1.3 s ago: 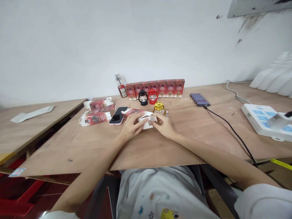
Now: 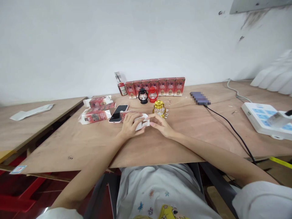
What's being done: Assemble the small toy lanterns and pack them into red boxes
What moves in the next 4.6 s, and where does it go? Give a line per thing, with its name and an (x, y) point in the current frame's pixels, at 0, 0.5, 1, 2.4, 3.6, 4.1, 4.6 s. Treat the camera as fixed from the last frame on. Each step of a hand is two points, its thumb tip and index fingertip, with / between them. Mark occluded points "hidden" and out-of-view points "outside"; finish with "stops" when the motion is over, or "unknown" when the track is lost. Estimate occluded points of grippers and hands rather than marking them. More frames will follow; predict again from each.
gold toy lantern: (159, 108) (159, 108) (159, 108) hidden (142, 81) (146, 95) (148, 98)
red cardboard lantern box: (136, 119) (135, 121) (134, 121) (157, 114) (148, 119) stops
left hand: (145, 126)/(145, 119) (147, 128)/(146, 121) (148, 128)/(148, 122) (138, 121)/(136, 113) (140, 71)/(140, 57) (147, 86)/(155, 83) (149, 92)/(157, 88)
right hand: (150, 123)/(148, 120) (148, 125)/(150, 118) (147, 125)/(150, 119) (160, 109)/(160, 97) (149, 122)/(145, 115) (149, 120)/(146, 112) (150, 119)/(147, 109)

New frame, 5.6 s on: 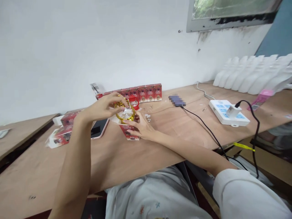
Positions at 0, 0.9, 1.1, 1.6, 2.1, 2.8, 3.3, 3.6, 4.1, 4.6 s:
gold toy lantern: (124, 111) (111, 93) (122, 102) (121, 111) (128, 112) hidden hidden hidden hidden hidden
left hand: (127, 108)/(128, 108) (105, 90)/(102, 88) (123, 105)/(115, 96) (123, 115)/(117, 107) (127, 118)/(134, 108) (131, 119)/(134, 115) (130, 117)/(132, 116) (127, 117)/(129, 108) (129, 117)/(131, 111) (133, 121)/(136, 117)
right hand: (128, 130)/(123, 121) (129, 130)/(125, 122) (129, 131)/(124, 122) (128, 131)/(123, 123) (130, 131)/(124, 122) (131, 130)/(128, 117) (131, 130)/(131, 114) (132, 130)/(129, 120) (134, 129)/(132, 120) (131, 131)/(136, 114)

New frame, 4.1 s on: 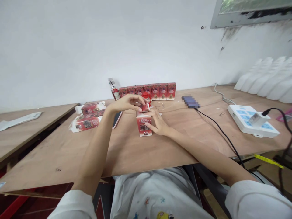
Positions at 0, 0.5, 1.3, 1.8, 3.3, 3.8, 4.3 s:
red cardboard lantern box: (145, 125) (144, 124) (145, 126) hidden (178, 90) stops
left hand: (143, 111)/(146, 106) (147, 116)/(149, 113) (159, 127)/(154, 109) (144, 113)/(141, 106) (150, 116)/(148, 111) (151, 114)/(150, 110) (154, 114)/(153, 111)
right hand: (146, 124)/(145, 115) (143, 126)/(149, 110) (147, 128)/(147, 107) unknown

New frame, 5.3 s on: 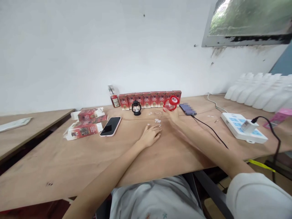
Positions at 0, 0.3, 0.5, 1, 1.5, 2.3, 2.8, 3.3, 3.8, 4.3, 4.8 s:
red toy lantern: (171, 103) (162, 117) (160, 118) (162, 118) (160, 120) (158, 123) (163, 115) (164, 115) (163, 115) (161, 116) (160, 120)
silver button battery: hidden hidden hidden hidden hidden hidden hidden hidden hidden (152, 115) (158, 119)
left hand: (160, 134)/(162, 131) (158, 133)/(160, 133) (159, 134)/(159, 135) (160, 131)/(160, 131) (153, 122)/(155, 122) (156, 123)/(156, 123) (153, 122)/(153, 122) (161, 126)/(160, 127) (155, 124)/(155, 125) (152, 116)/(151, 114) (158, 118)/(159, 118)
right hand: (163, 108)/(167, 103) (156, 123)/(159, 117) (155, 123)/(159, 115) (157, 121)/(161, 115) (155, 124)/(159, 118) (155, 125)/(157, 120) (159, 121)/(163, 115) (161, 121)/(164, 115) (160, 121)/(164, 115) (159, 122)/(163, 116) (159, 123)/(160, 117)

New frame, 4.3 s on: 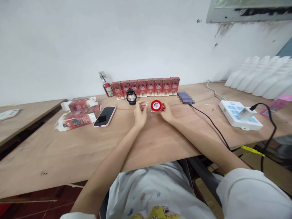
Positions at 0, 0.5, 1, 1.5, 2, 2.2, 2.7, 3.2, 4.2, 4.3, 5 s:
red toy lantern: (157, 106) (155, 109) (156, 109) (157, 105) (157, 105) (156, 107) (156, 109) (157, 108) (167, 100) (167, 100) (156, 107)
small white battery cover: hidden hidden hidden hidden hidden hidden hidden hidden (154, 110) (154, 110) (141, 111)
silver button battery: (147, 104) (153, 108) (154, 108) hidden hidden hidden hidden hidden hidden hidden hidden
silver button battery: hidden hidden hidden hidden hidden (148, 104) (154, 108) hidden hidden hidden hidden
left hand: (147, 105)/(145, 103) (152, 107)/(154, 108) (153, 108)/(154, 105) (151, 114)/(151, 114) (150, 111)/(150, 112) (147, 104)/(148, 105) (153, 108)/(154, 108) (153, 111)/(156, 107) (150, 111)/(150, 107) (153, 111)/(153, 109) (139, 109)/(140, 111)
right hand: (155, 111)/(158, 105) (154, 113)/(156, 107) (154, 113)/(156, 106) (155, 111)/(159, 106) (155, 112)/(158, 106) (154, 113)/(157, 106) (155, 113)/(156, 106) (155, 113)/(156, 106) (161, 106)/(166, 101) (162, 107)/(166, 102) (154, 112)/(157, 106)

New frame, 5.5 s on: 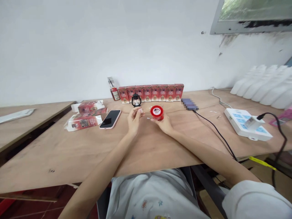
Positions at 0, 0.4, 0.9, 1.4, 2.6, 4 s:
red toy lantern: (157, 113) (156, 114) (156, 115) (155, 116) (154, 117) (153, 118)
small white battery cover: (141, 111) (149, 111) (150, 113) (154, 116) (153, 116) (153, 118)
left hand: (141, 109)/(141, 109) (148, 113)/(148, 113) (149, 115)/(148, 112) (152, 118)/(153, 116) (153, 120)/(155, 119) (155, 120)/(151, 115)

